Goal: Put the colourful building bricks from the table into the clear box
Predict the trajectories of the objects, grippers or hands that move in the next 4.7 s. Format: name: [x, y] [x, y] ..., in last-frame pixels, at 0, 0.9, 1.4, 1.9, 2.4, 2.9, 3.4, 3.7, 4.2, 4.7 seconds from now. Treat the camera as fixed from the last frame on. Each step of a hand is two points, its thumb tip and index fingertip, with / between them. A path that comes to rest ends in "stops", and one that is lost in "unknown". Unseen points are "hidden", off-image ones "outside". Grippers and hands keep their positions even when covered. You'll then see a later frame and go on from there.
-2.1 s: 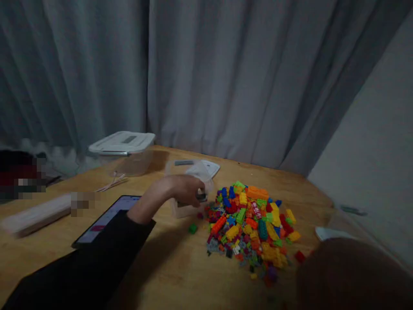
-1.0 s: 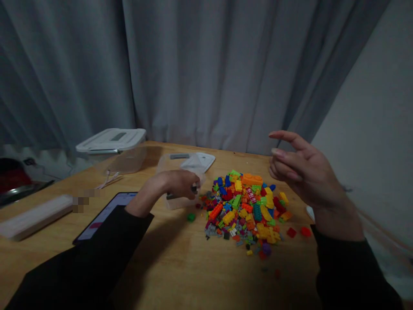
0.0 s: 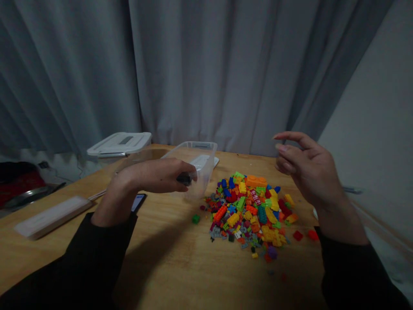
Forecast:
clear plastic box with grey latches: [190, 171] [248, 216] [259, 283] [254, 263] [238, 242] [241, 242] [241, 249] stops
right hand: [278, 147]/[275, 139] [294, 170]/[280, 167] [307, 248]/[288, 226] [284, 228]/[267, 221] [268, 219]/[256, 205] [273, 202]/[272, 205] [265, 214]/[263, 209] [264, 219]/[262, 207] [264, 218]/[261, 205] [266, 214]/[263, 204]

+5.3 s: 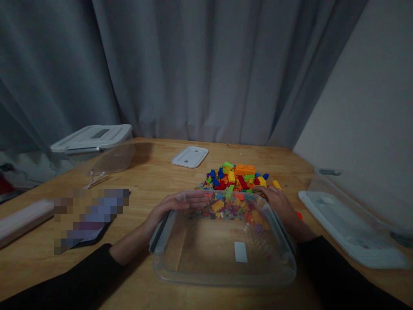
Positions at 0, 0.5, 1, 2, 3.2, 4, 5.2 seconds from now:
teal building brick: hidden [251, 189] [244, 172] [240, 228] hidden [236, 231] [236, 231]
right hand: [254, 199]/[253, 190] [259, 190]/[259, 186] [254, 169]/[252, 166] [247, 220]/[247, 224] unknown

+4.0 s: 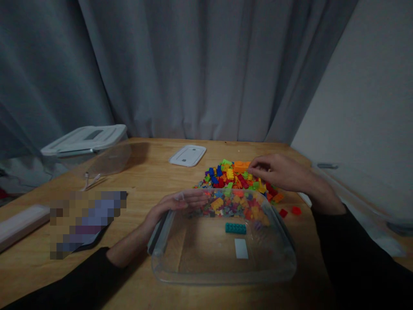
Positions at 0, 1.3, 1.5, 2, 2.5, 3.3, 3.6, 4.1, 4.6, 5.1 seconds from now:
yellow building brick: [262, 181] [262, 181] [262, 185] [263, 186] [263, 185] [262, 180] [257, 181] [249, 204] [245, 226] [243, 243]
right hand: [249, 171]/[249, 176] [267, 188]/[260, 183] [268, 190]/[259, 183] [269, 191]/[259, 184] [269, 190]/[260, 184] [266, 185]/[258, 175] [262, 187]/[253, 174] [256, 209]/[243, 202] unknown

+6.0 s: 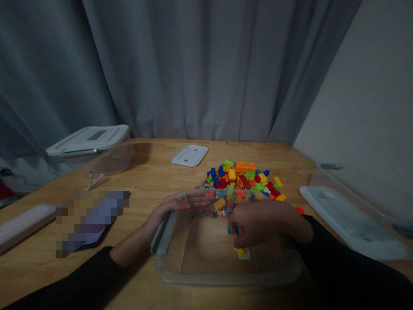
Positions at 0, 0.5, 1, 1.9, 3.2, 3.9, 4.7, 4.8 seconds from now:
yellow building brick: [242, 251] [242, 248] [245, 239] [248, 233] stops
right hand: [240, 245]/[242, 240] [242, 243]/[238, 237] [240, 233]/[237, 227] [250, 167]/[252, 169] [250, 185]/[247, 184] [251, 183]/[248, 184] [251, 178]/[249, 176] [251, 176]/[247, 173]

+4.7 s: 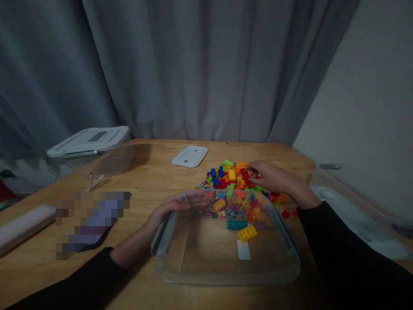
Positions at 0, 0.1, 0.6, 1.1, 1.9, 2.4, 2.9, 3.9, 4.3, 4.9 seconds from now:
long red building brick: [246, 177] [245, 175] [236, 191] [223, 224] [231, 239] [235, 241] stops
right hand: [251, 178]/[249, 176] [250, 177]/[247, 173] [244, 193]/[238, 189] [234, 227]/[231, 227] [241, 241]/[233, 236] [244, 244]/[235, 236] [244, 240]/[237, 238] [254, 171]/[252, 161] [253, 171]/[252, 161] [251, 172]/[250, 163]

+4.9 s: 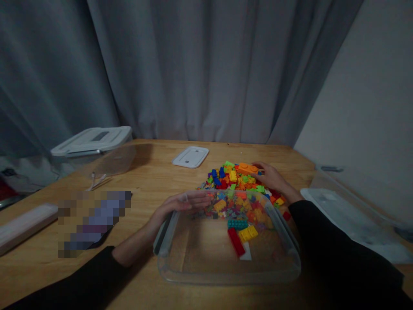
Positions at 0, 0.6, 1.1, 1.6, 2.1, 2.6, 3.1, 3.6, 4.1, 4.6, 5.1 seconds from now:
large orange building brick: [248, 169] [250, 164] [243, 156] [228, 193] [221, 231] [217, 231] [212, 234] [215, 244] [201, 248] [194, 248] [196, 249]
right hand: [252, 174]/[251, 164] [252, 168]/[254, 157] [251, 156]/[253, 146] [234, 182]/[229, 164] [217, 236]/[212, 207] [220, 245]/[197, 217] [218, 242]/[203, 233] [219, 253]/[205, 247] [220, 267]/[206, 270] [227, 254]/[200, 262] [264, 170]/[262, 170]

